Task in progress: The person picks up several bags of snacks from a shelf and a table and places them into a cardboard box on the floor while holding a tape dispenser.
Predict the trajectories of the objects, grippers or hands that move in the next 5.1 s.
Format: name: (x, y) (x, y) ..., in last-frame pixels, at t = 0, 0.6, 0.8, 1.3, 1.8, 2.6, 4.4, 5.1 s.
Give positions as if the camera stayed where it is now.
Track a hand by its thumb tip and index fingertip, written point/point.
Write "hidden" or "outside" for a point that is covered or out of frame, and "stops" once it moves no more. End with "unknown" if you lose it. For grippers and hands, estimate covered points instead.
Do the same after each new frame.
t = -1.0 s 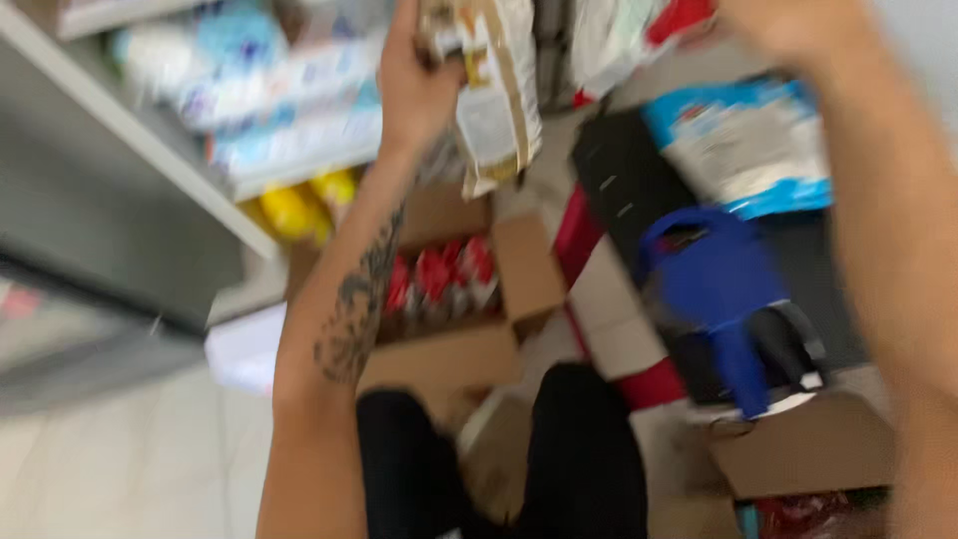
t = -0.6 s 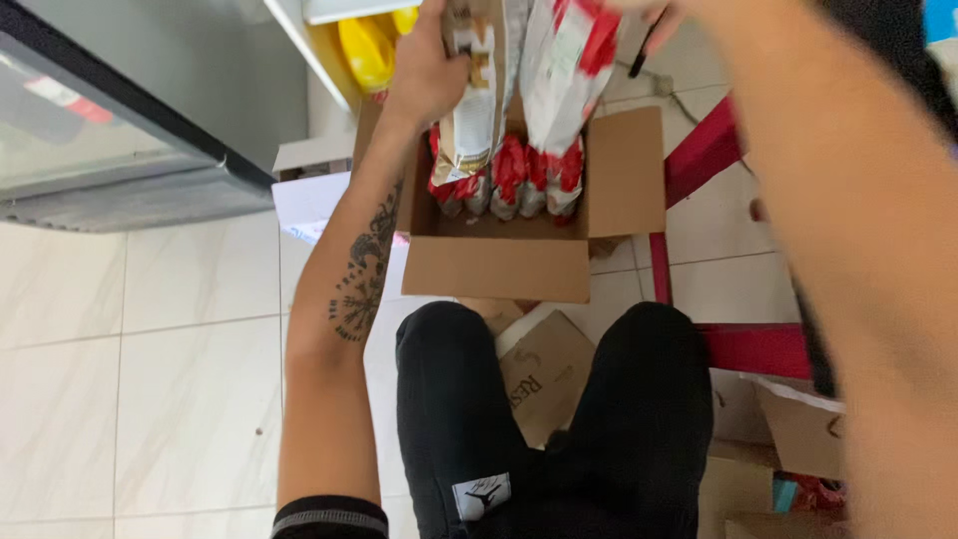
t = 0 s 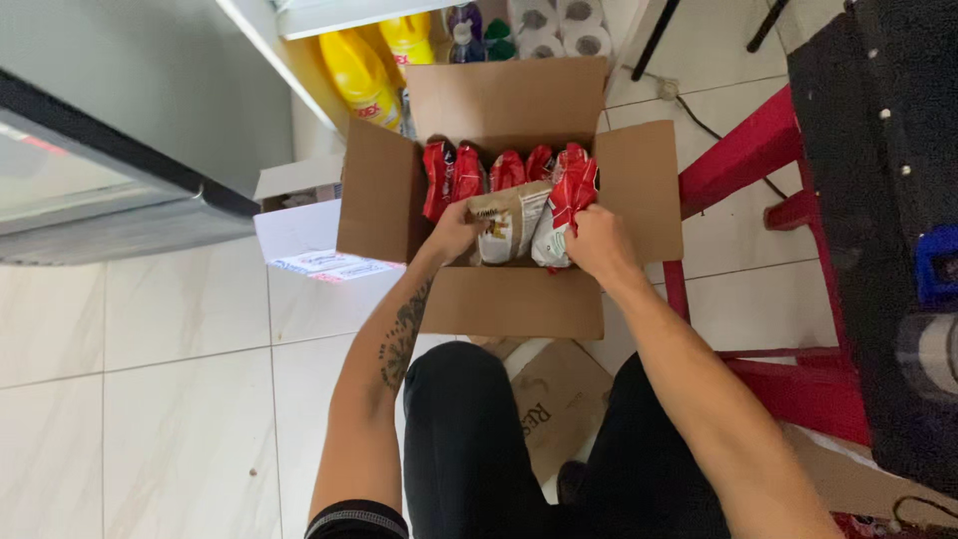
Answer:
gold and white snack bag: (509, 222) (535, 247) (536, 245) (544, 242) (531, 246) stops
red and white snack bag: (564, 207) (573, 239) (569, 242) (578, 234) (577, 247) stops
blue and white snack bag: outside outside outside outside outside outside (395, 113) (446, 211)
blue and white snack bag: hidden hidden hidden hidden outside outside (578, 18) (504, 225)
left hand: (494, 223)/(501, 199) (527, 271)/(525, 238) (532, 257)/(525, 232) (550, 260)/(532, 239) (625, 173)/(601, 158) outside (373, 33)/(378, 40) (440, 217)/(440, 207)
right hand: (568, 231)/(577, 235) (580, 264)/(585, 270) (573, 261)/(576, 267) (575, 252)/(586, 254) (621, 15)/(634, 47) outside outside (463, 277)/(475, 276)

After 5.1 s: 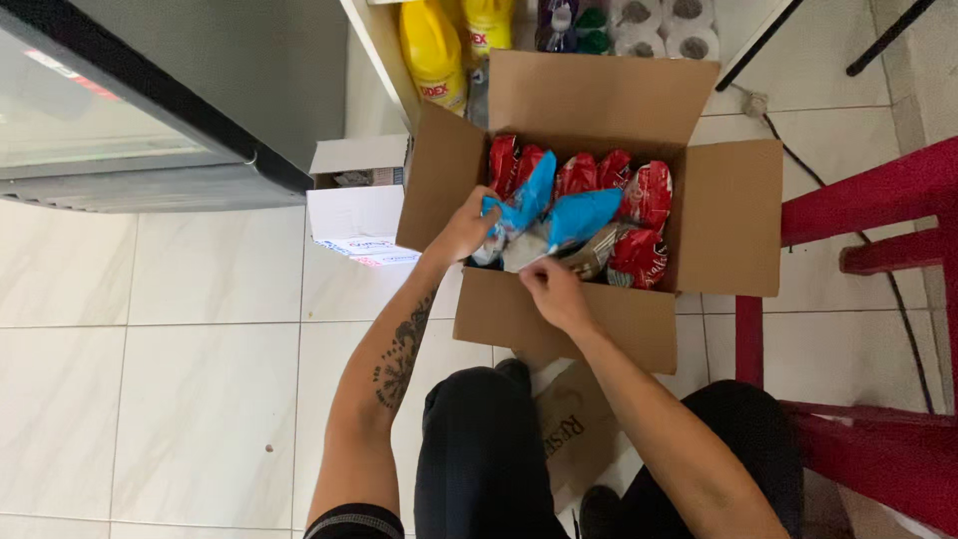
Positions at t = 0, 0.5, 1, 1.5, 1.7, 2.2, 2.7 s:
blue and white snack bag: (513, 207) (539, 207) (523, 226) (514, 247) (508, 248) (522, 248) (517, 221)
blue and white snack bag: (564, 228) (566, 223) (545, 251) (542, 263) (544, 263) (550, 253) (573, 234)
left hand: (502, 211)/(501, 200) (547, 244)/(541, 179) (510, 248)/(530, 205) (495, 264)/(516, 228) (525, 265)/(521, 228) (517, 273)/(506, 238) (507, 389)/(494, 333)
right hand: (516, 274)/(526, 274) (571, 244)/(582, 187) (533, 273)/(536, 245) (539, 283)/(533, 268) (535, 288)/(532, 276) (550, 293)/(549, 285) (714, 505)/(693, 463)

